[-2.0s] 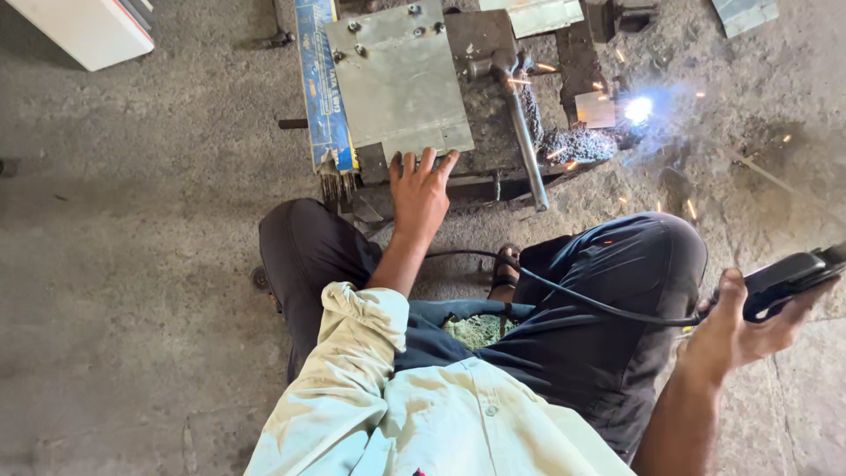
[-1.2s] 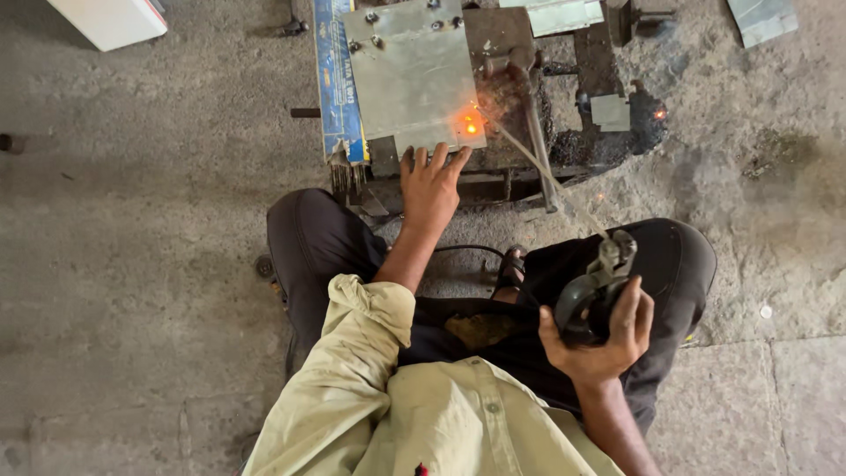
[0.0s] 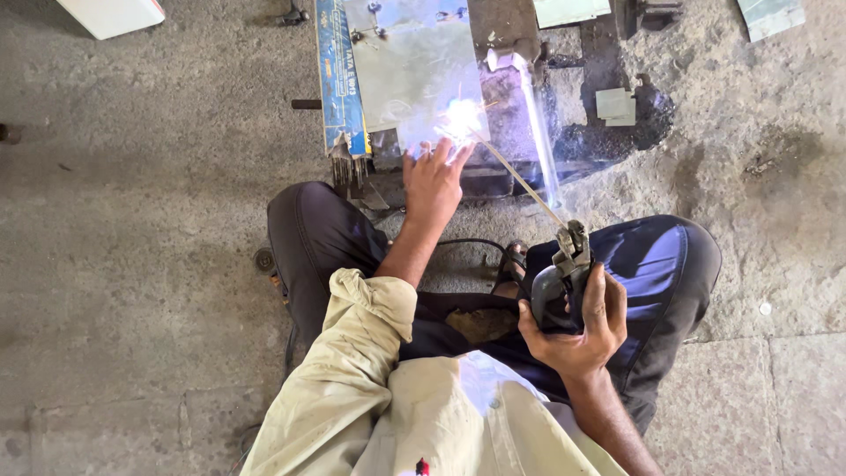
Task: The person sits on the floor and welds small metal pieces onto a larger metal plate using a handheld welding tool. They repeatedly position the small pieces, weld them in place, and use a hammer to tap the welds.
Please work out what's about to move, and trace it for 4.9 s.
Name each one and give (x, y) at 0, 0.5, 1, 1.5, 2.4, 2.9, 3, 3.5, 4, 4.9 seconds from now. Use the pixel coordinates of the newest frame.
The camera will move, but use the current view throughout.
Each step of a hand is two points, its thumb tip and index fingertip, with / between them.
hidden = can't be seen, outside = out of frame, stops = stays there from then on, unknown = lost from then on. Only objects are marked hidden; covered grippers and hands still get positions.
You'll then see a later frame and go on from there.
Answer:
black welding electrode holder with rod: (566, 280) (568, 282) (596, 282) (587, 276) (586, 277) (586, 277) (586, 276) (584, 277) (602, 283) (617, 286)
left hand: (446, 173)/(468, 142) (453, 166)/(469, 145) (454, 171)/(464, 144) (448, 170)/(467, 143) (455, 164)/(460, 149) (448, 172)/(467, 144) (448, 174)/(467, 144) (446, 172)/(464, 150) (449, 171)/(465, 148) (453, 163)/(444, 128)
right hand: (528, 301)/(598, 261) (527, 299)/(601, 259) (545, 295)/(637, 263) (542, 294)/(626, 259) (543, 295)/(625, 260) (540, 295)/(624, 260) (541, 294)/(624, 259) (540, 293)/(622, 257) (548, 297)/(643, 268) (556, 301)/(659, 272)

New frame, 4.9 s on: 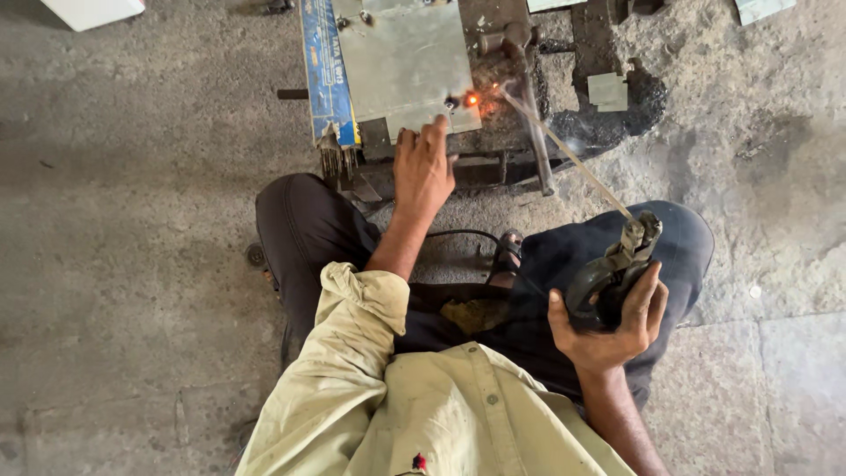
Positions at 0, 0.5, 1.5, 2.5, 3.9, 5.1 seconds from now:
black welding electrode holder with rod: (615, 275) (576, 278) (569, 277) (624, 265) (557, 294) (694, 221)
left hand: (448, 150)/(438, 114) (420, 148)/(419, 113) (426, 141)/(427, 118) (423, 143)/(428, 119) (425, 148)/(429, 125) (426, 164)/(429, 131)
right hand: (553, 290)/(658, 260) (529, 302)/(612, 263) (527, 299)/(604, 257) (575, 283)/(664, 246) (536, 309)/(596, 278) (634, 232)/(741, 215)

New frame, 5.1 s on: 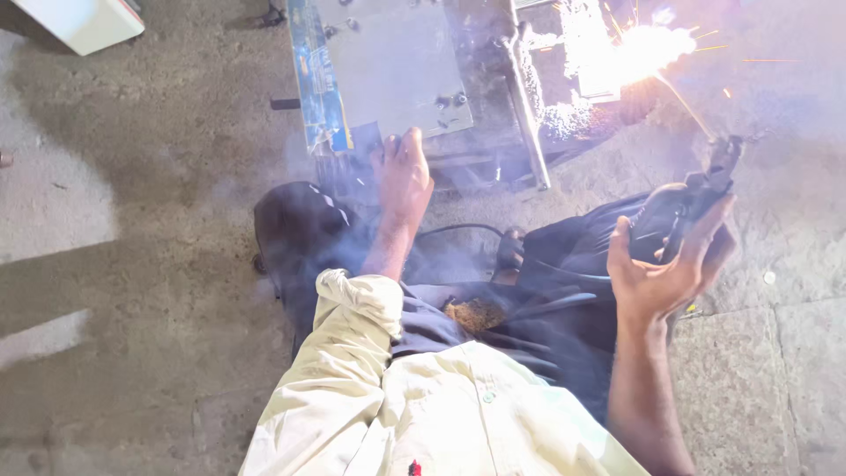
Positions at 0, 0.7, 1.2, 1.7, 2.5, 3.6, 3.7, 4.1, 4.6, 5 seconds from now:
black welding electrode holder with rod: (683, 212) (593, 277) (552, 284) (549, 280) (711, 269) (720, 299) (686, 282) stops
metal hammer: (521, 95) (521, 95) (521, 95) (521, 95) (521, 95) (521, 95) (521, 95) (506, 86) (494, 121) (468, 117)
left hand: (414, 165)/(415, 132) (412, 154)/(413, 132) (411, 153)/(412, 130) (415, 154)/(413, 128) (411, 159)/(413, 134) (383, 118)/(329, 94) (384, 115)/(332, 91) (392, 128)/(327, 83) (395, 128)/(325, 76) (398, 132)/(330, 81)
right hand: (625, 225)/(731, 204) (556, 298)/(649, 260) (527, 305)/(597, 262) (527, 304)/(595, 259) (663, 277)/(792, 277) (750, 291)/(760, 293) (743, 262)/(747, 251) (531, 154)/(546, 146) (503, 162)/(502, 157) (484, 183)/(489, 172)

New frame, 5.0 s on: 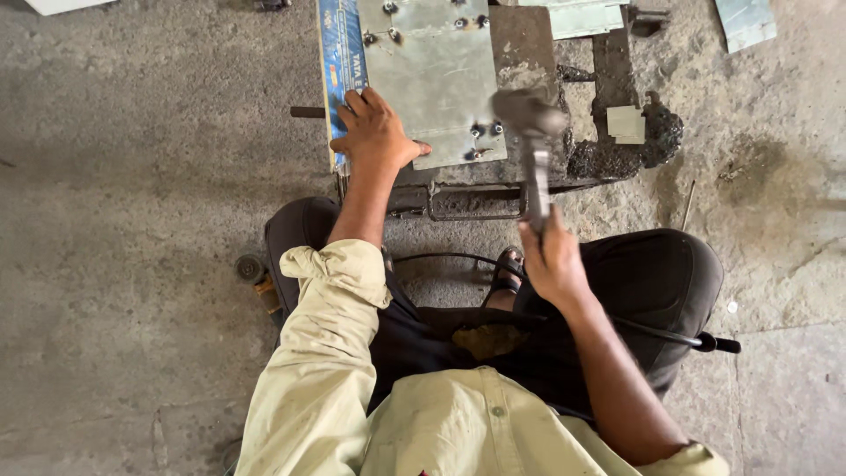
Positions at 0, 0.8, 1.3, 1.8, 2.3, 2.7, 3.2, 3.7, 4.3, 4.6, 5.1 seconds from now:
metal hammer: (535, 165) (599, 143) (535, 156) (580, 121) (550, 139) (545, 151) (523, 168) (518, 167) (548, 102) (553, 116) (553, 116)
small square metal piece: (624, 123) (624, 123) (624, 123) (624, 123) (624, 123) (624, 123) (624, 123) (624, 123) (624, 123) (624, 123) (532, 144)
left hand: (430, 154)/(363, 89) (428, 147)/(361, 83) (430, 142)/(363, 83) (429, 140)/(361, 80) (430, 137)/(365, 77) (429, 133)/(364, 75) (426, 134)/(360, 78) (423, 130)/(355, 74) (424, 141)/(368, 80) (412, 145)/(376, 93) (401, 133)/(357, 81)
right hand: (525, 224)/(529, 213) (555, 206)/(553, 203) (539, 202)/(543, 211) (569, 188)/(557, 202) (535, 191)/(537, 197) (532, 203)/(536, 212) (538, 218)/(544, 228) (517, 220)/(528, 217) (555, 159)/(561, 131) (617, 129)/(620, 97) (638, 116)/(644, 114)

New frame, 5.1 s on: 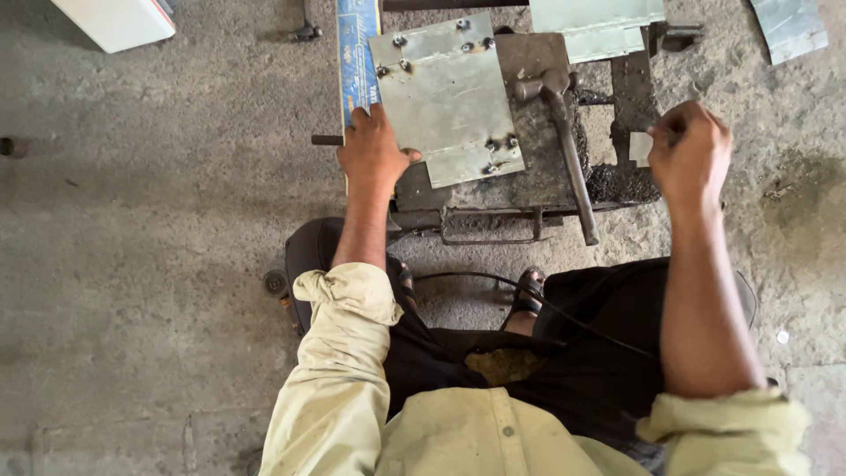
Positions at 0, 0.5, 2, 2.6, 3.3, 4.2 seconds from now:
large welded metal plate: (446, 100) (446, 100) (437, 98) (445, 136) (453, 142) (448, 146)
small square metal piece: (546, 160) (456, 183) (583, 172) (565, 172) (528, 184) (524, 192)
left hand: (417, 157)/(375, 111) (405, 158)/(375, 112) (422, 73)/outside (398, 147)/(344, 83) (475, 169)/(479, 147) (463, 191)/(453, 157)
right hand: (657, 129)/(664, 126) (472, 183)/(456, 168) (547, 186)/(553, 175) (547, 176)/(557, 155) (517, 179)/(513, 166) (516, 182)/(509, 176)

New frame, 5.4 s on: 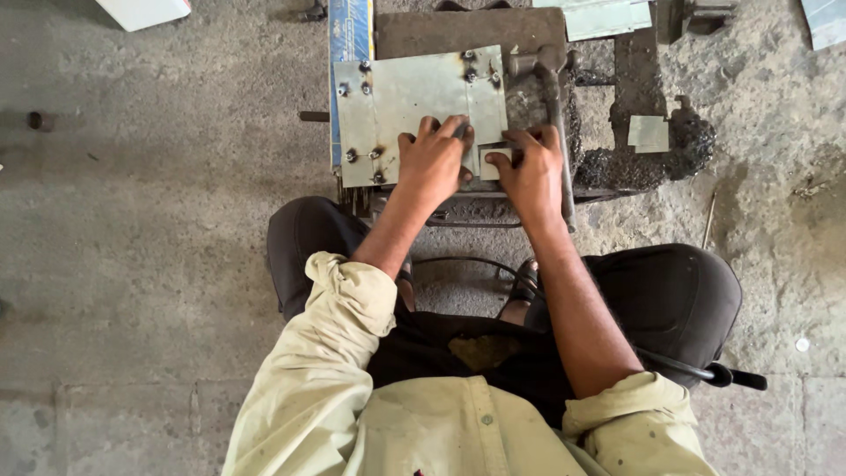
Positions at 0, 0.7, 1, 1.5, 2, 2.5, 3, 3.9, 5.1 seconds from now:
large welded metal plate: (420, 116) (430, 120) (430, 120) (433, 119) (431, 115) (427, 108) (427, 109) (434, 115) (437, 103)
left hand: (462, 181)/(466, 136) (455, 189)/(425, 170) (415, 188)/(395, 183) (424, 195)/(391, 178) (422, 184)/(422, 180) (430, 165)/(430, 171) (429, 164)/(428, 184) (441, 180)/(437, 201) (403, 120)/(350, 92)
right hand: (489, 158)/(506, 134) (515, 149)/(506, 142) (513, 155)/(499, 144) (515, 159)/(501, 151) (511, 161)/(499, 154) (508, 162)/(506, 152) (500, 171)/(510, 152) (482, 159)/(496, 135) (502, 167)/(508, 152)

